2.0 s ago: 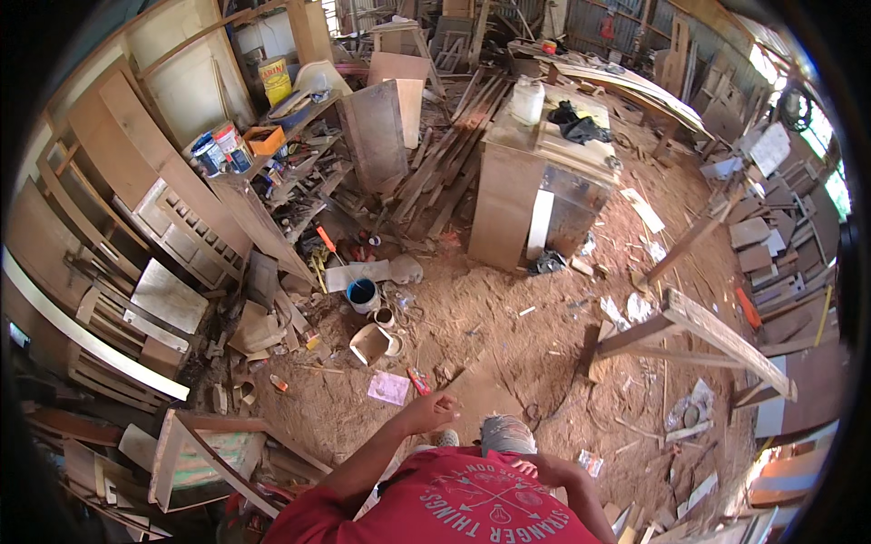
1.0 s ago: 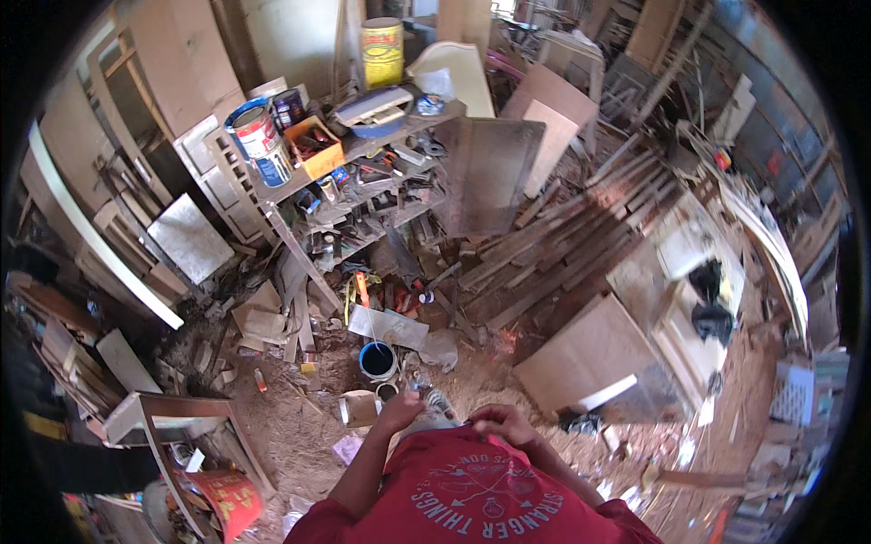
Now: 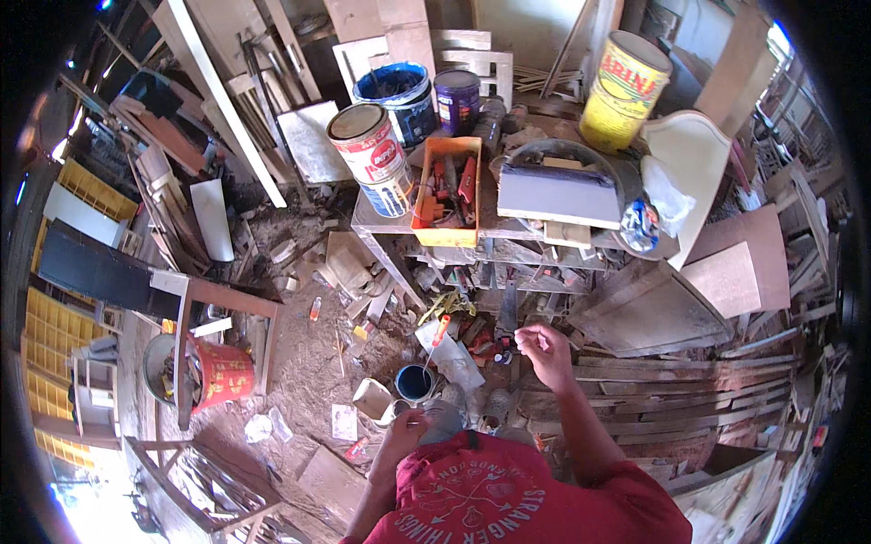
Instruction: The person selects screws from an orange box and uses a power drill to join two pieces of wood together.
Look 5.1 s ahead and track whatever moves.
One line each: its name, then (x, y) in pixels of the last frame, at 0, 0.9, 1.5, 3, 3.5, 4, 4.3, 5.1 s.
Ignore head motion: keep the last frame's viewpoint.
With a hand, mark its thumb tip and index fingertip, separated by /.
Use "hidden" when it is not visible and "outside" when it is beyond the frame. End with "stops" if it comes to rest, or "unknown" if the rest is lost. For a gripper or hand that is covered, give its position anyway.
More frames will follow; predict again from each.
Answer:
orange plastic box: (448, 192) (448, 192) (448, 192) (453, 190) (445, 239) (421, 326) (384, 405) (277, 541)
left hand: (427, 421)/(420, 411) (444, 362)/(439, 356) (448, 360)/(443, 352) (436, 234)/(449, 242) (428, 302)/(435, 279) (407, 401)/(400, 361) (390, 471)/(368, 424) outside
right hand: (519, 337)/(516, 334) (456, 286)/(479, 236) (579, 246)/(588, 224) (518, 255)/(526, 245) (495, 289)/(505, 277) (470, 335)/(473, 312) (400, 407)/(386, 376) outside/(250, 529)

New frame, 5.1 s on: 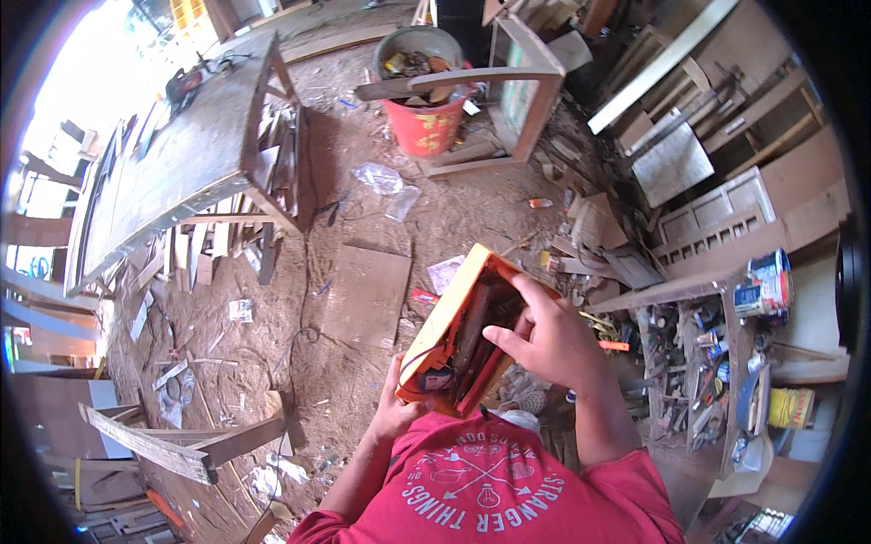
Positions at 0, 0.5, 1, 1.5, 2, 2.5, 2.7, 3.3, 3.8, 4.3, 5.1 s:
orange plastic box: (467, 330) (294, 290) (191, 247) (172, 181) (210, 108) (238, 86) (238, 92) (248, 63) (260, 39) (253, 37) (229, 21)
grey cylindrical tool with metal tip: (471, 324) (471, 324) (194, 254) (175, 204) (250, 108) (276, 65) (279, 66) (281, 46) (289, 18) (282, 10) (243, 5)
left hand: (436, 402)/(423, 352) (292, 362)/(294, 327) (197, 304)/(208, 288) (161, 236)/(182, 218) (192, 156)/(212, 145) (229, 126)/(241, 122) (235, 126)/(240, 124) (246, 86)/(249, 87) (265, 55)/(264, 57) (263, 47)/(260, 52) (239, 23)/(235, 31)
right hand: (495, 334)/(507, 297) (296, 309)/(295, 282) (167, 254)/(162, 232) (140, 192)/(132, 172) (215, 88)/(221, 66) (261, 52)/(270, 39) (269, 53)/(277, 43) (278, 34)/(282, 31) (289, 10)/(293, 9) (283, 4)/(285, 4) outside/(243, 6)

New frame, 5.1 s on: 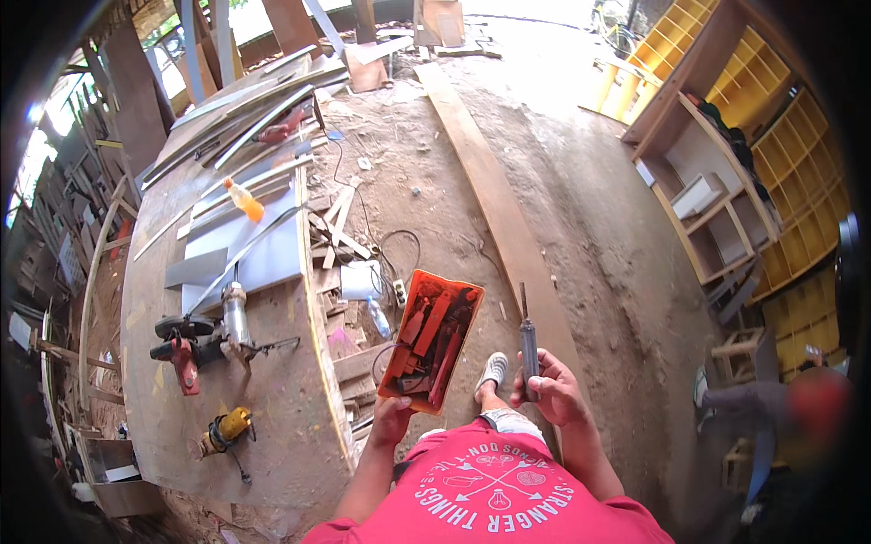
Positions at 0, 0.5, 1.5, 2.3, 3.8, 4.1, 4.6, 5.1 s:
orange plastic box: (430, 340) (472, 217) (396, 63) (346, 38) (291, 58) stops
grey cylindrical tool with metal tip: (529, 354) (493, 207) (402, 40) (350, 32) (305, 65) (306, 63) (305, 60) (311, 66)
small white scrap: hidden hidden hidden hidden hidden (297, 57) (282, 67) (281, 64)
left hand: (403, 399)/(408, 366) (462, 257)/(450, 241) (392, 72)/(383, 77) (348, 43)/(338, 49) (300, 57)/(291, 59) (304, 59)/(296, 64) (303, 54)/(300, 60) (312, 60)/(302, 64)
right hand: (536, 376)/(524, 354) (513, 199)/(508, 193) (418, 36)/(412, 33) (350, 25)/(349, 26) (308, 60)/(300, 67) (300, 54)/(296, 58) (282, 65)/(280, 66) (294, 53)/(292, 56)

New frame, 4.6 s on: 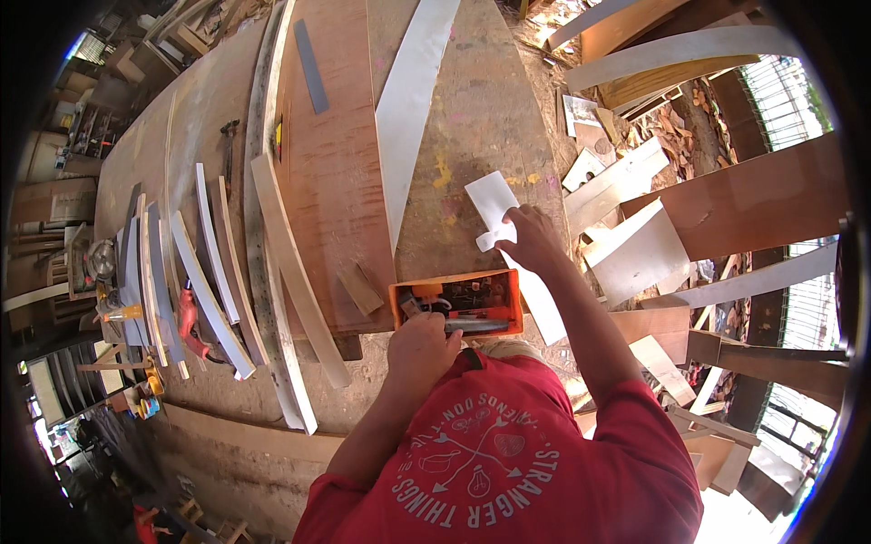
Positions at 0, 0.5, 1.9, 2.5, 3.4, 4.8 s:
grey cylindrical tool with metal tip: (472, 324) (481, 322) (427, 280) (428, 279) (418, 281) (405, 281)
orange hand tool: hidden hidden (438, 268) (438, 264) (428, 265) (414, 265)
left hand: (459, 336)/(442, 323) (479, 338)/(474, 307) (447, 278)/(434, 276) (448, 278)/(435, 276) (443, 281)/(430, 277) (435, 278)/(420, 284)
right hand: (499, 237)/(507, 226) (506, 292)/(503, 283) (482, 309)/(477, 308) (484, 312)/(475, 308) (494, 267)/(487, 262) (463, 301)/(468, 305)

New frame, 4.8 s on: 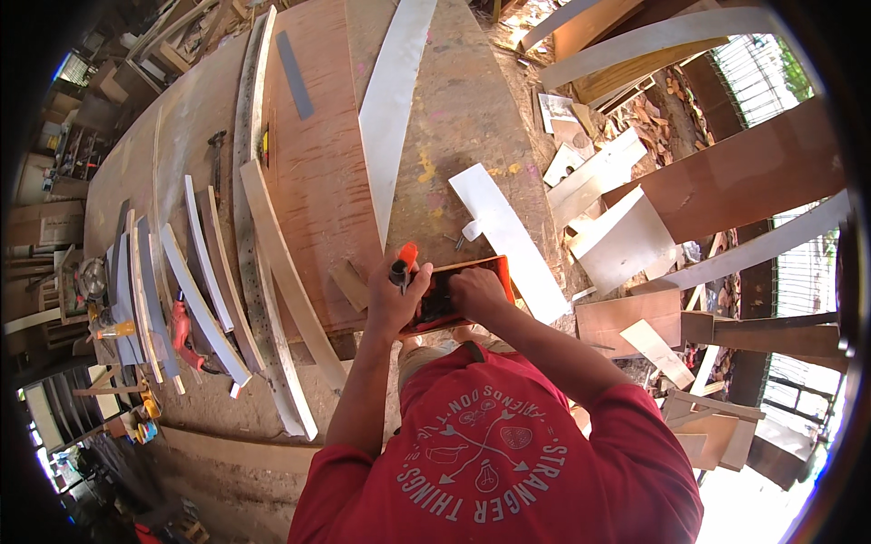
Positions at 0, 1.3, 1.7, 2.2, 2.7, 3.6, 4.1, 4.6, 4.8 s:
grey cylindrical tool with metal tip: (399, 272) (404, 274) (424, 279) (427, 274) (426, 276) (426, 275) (421, 275) stops
orange hand tool: (407, 254) (411, 255) (434, 259) (439, 256) (437, 257) (434, 256) stops
left hand: (428, 266)/(413, 273) (432, 270)/(418, 274) (445, 276)/(430, 272) stops
right hand: (456, 292)/(461, 296) (482, 281)/(477, 276) (481, 293)/(483, 295) (479, 292)/(482, 295) (480, 292)/(479, 289) (477, 286)/(474, 283) (468, 243)/(465, 237) (495, 256)/(489, 249) (486, 306)/(481, 299)

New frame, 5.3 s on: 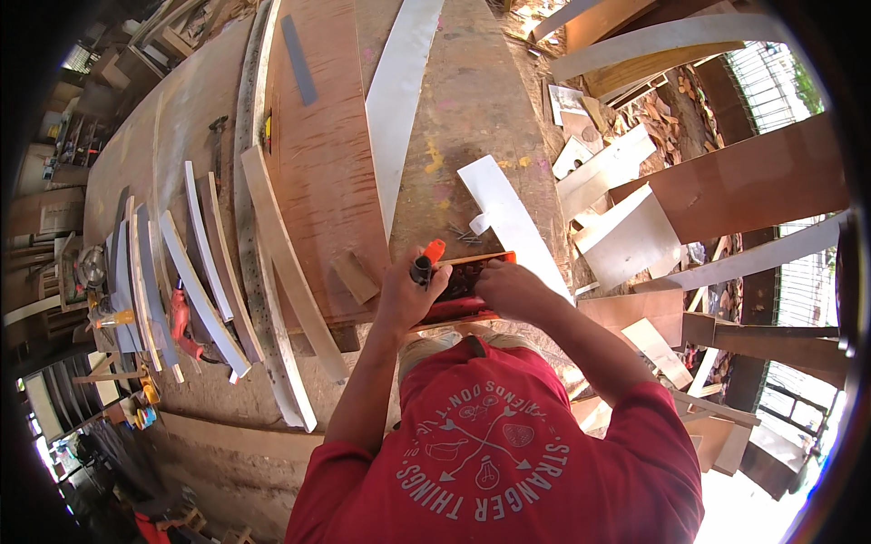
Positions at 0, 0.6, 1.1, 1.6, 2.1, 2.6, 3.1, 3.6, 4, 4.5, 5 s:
orange plastic box: (461, 288) (461, 288) (461, 288) (461, 288) (439, 271) (391, 138) (376, 143) stops
grey cylindrical tool with metal tip: (422, 269) (426, 268) (433, 272) (433, 279) (439, 270) (389, 127) (389, 127) (389, 127) hidden hidden hidden
left hand: (448, 270)/(429, 267) (449, 269)/(433, 267) (459, 274)/(437, 270) (458, 290)/(439, 273) (439, 285)/(429, 251) (350, 293)/(341, 278) (310, 327)/(308, 320) (246, 339)/(247, 338) (254, 361)/(252, 358) (237, 346)/(233, 343) (200, 313)/(185, 296)
right hand: (490, 301)/(488, 299) (477, 303)/(474, 302) (493, 283)/(487, 276) (507, 261)/(515, 239) (505, 274)/(507, 275) (438, 163)/(439, 174) (396, 253)/(399, 252) (333, 339)/(338, 328) (335, 402)/(339, 389) (273, 407)/(278, 387) (217, 373)/(210, 349)

